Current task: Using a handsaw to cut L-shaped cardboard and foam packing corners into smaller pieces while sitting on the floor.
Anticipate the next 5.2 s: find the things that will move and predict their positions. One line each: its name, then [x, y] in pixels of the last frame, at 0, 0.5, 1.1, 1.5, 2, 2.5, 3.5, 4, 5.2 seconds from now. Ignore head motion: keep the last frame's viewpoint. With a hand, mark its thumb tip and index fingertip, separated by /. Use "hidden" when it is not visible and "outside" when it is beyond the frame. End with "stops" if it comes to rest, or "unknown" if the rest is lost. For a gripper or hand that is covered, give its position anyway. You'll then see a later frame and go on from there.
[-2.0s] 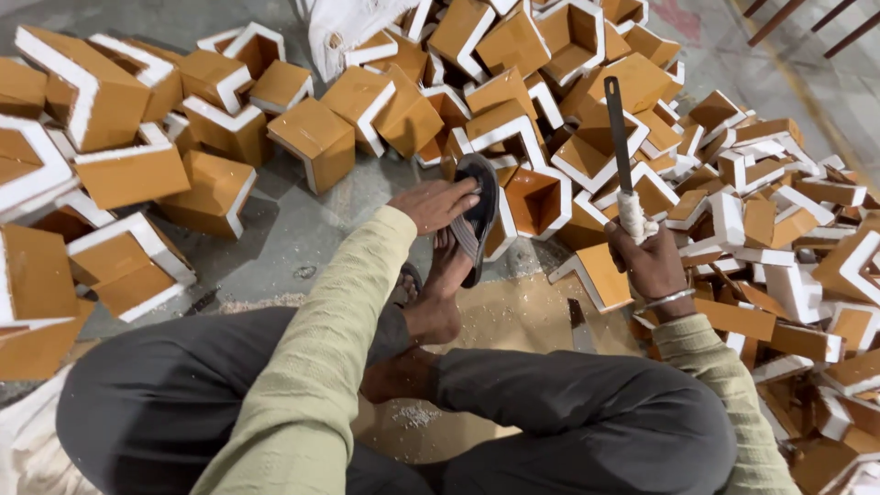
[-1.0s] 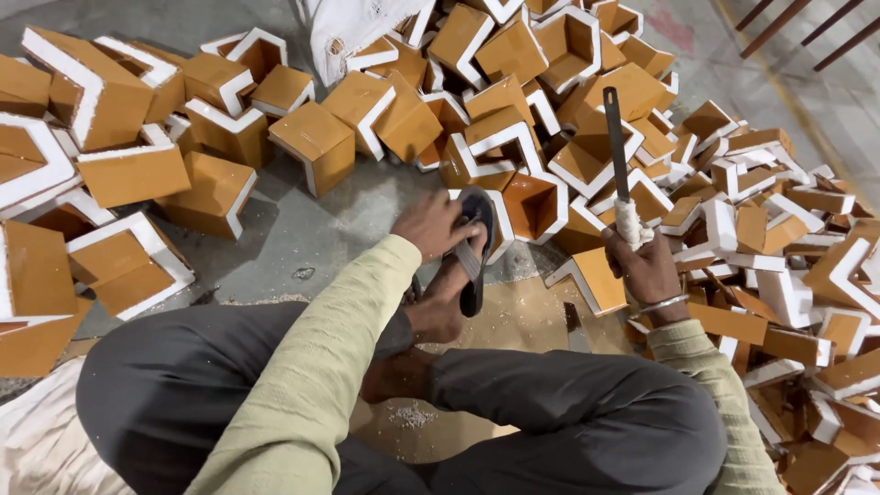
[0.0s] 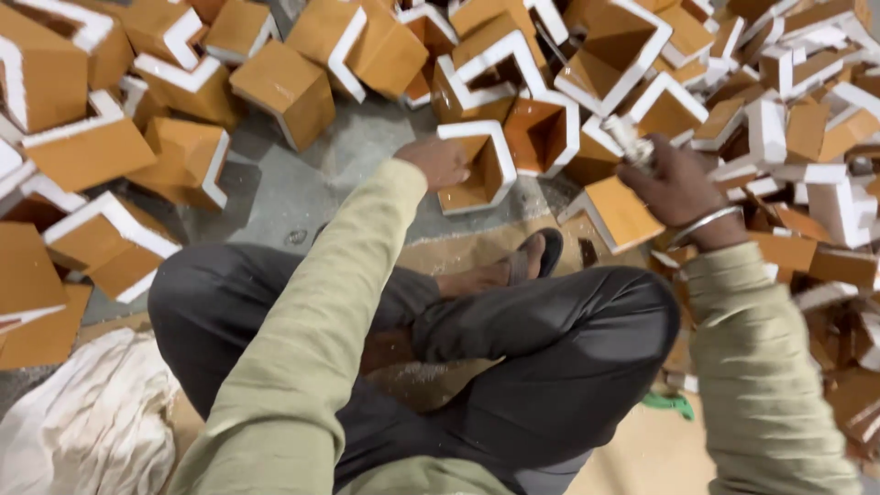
handsaw with white wrapped handle: [612, 124] [599, 74] [501, 92] [405, 159] [395, 156] [396, 159] [394, 162] [389, 144] [390, 141]
cardboard and foam packing corner: [476, 168] [486, 135] [361, 73] [350, 100] [351, 85] stops
left hand: [464, 177]/[456, 168] [440, 158]/[423, 119] [386, 117]/[385, 95] [359, 143]/[355, 115] [369, 137]/[363, 122] [367, 137]/[363, 122] [370, 139]/[366, 125] [366, 139]/[366, 128] [370, 143]/[372, 130]
right hand: [616, 172]/[638, 156] [560, 128]/[554, 133] [496, 145]/[495, 154] [412, 197]/[425, 194] [401, 193]/[416, 188] [401, 196]/[415, 193] [398, 196]/[414, 192] [396, 183]/[410, 186] [400, 178]/[411, 177]

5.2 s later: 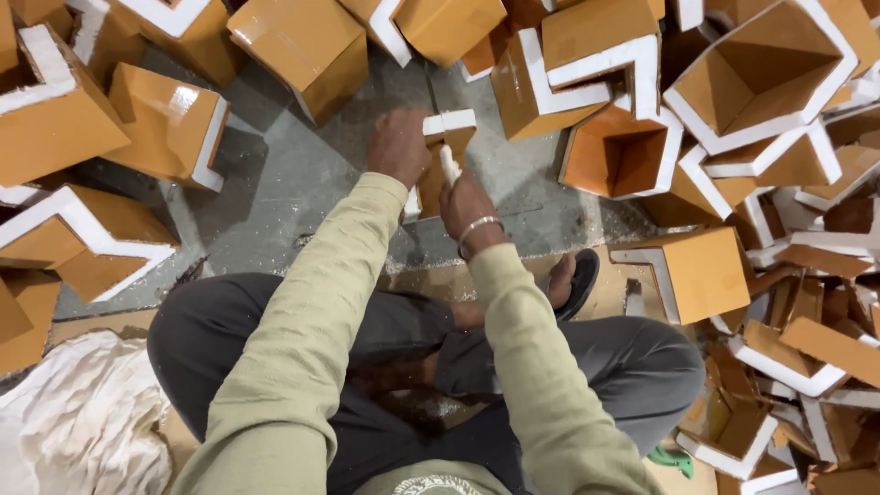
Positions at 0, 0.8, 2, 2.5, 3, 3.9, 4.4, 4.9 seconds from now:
handsaw with white wrapped handle: [444, 144] [442, 151] [446, 188] [444, 180] [451, 204] [458, 176] [457, 180] [455, 194]
cardboard and foam packing corner: [437, 162] [444, 159] [438, 152] [431, 132] [431, 141] [431, 130] [428, 122] [425, 129]
left hand: [421, 147]/[426, 131] [423, 146]/[427, 134] [415, 145]/[408, 99] [399, 97]/[398, 77] [409, 88]/[398, 81] [424, 164]/[431, 154] [423, 142]/[428, 142] [424, 137]/[427, 140]
right hand: [449, 195]/[460, 191] [455, 200]/[463, 197] [446, 220]/[460, 224] [445, 219]/[461, 224] [456, 256]/[470, 258] [462, 223]/[478, 224] stops

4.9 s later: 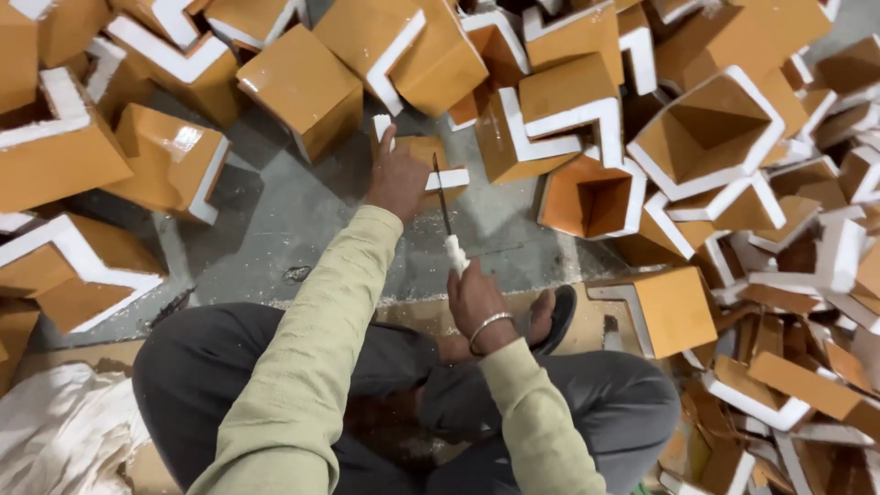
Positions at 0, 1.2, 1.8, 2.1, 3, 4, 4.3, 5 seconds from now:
handsaw with white wrapped handle: [447, 224] [441, 206] [452, 225] [453, 221] [455, 217] [530, 228] [523, 209] [850, 320]
cardboard and foam packing corner: [418, 162] [423, 144] [436, 199] [433, 191] [442, 181] [454, 231] [425, 241] [432, 227]
left hand: [417, 170]/[420, 173] [425, 177]/[421, 164] [436, 210]/[422, 177] [493, 187]/[449, 159] [490, 164]/[449, 152] [498, 224]/[471, 191] [472, 228]/[454, 191] [467, 200]/[433, 187]
right hand: [451, 258]/[464, 256] [443, 248]/[457, 245] [450, 248]/[465, 243] [455, 243]/[469, 247] [457, 256]/[468, 259] [490, 271]/[511, 250] [500, 271]/[536, 230] [779, 358]/[805, 359]

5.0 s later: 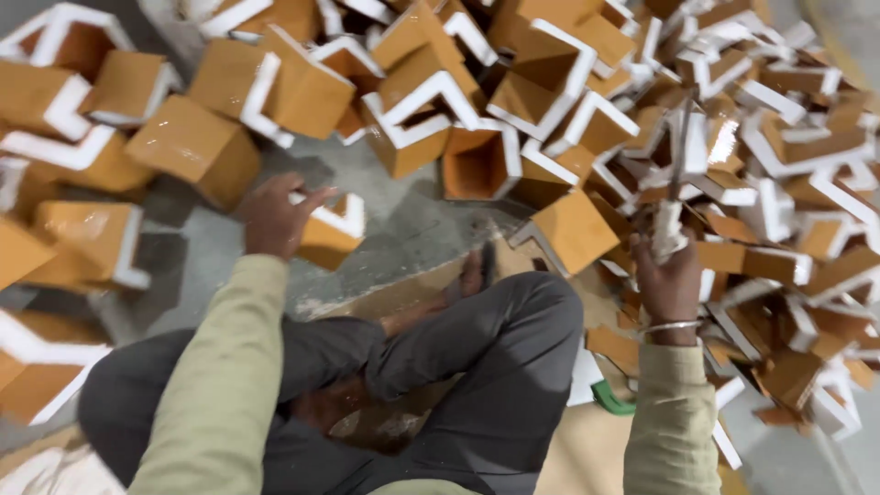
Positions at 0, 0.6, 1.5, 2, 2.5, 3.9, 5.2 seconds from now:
handsaw with white wrapped handle: [677, 186] [419, 159] [375, 140] [373, 140] [371, 152] [333, 191] [324, 188]
cardboard and foam packing corner: [325, 230] [342, 199] [121, 108] outside outside stops
cardboard and foam packing corner: [195, 151] [195, 151] [195, 151] [195, 151] [171, 133] [302, 199] [291, 201]
left hand: [332, 194]/[303, 193] [357, 227]/[325, 211] [89, 171]/[74, 144] outside [168, 142]/[153, 159] [285, 193]/[251, 169] [263, 188]/[247, 167]
right hand: [639, 239]/[662, 232] [418, 203]/[427, 196] [367, 184]/[376, 185] [367, 185]/[375, 185] [368, 191]/[375, 194] [347, 235]/[364, 225] [325, 238]/[337, 230]

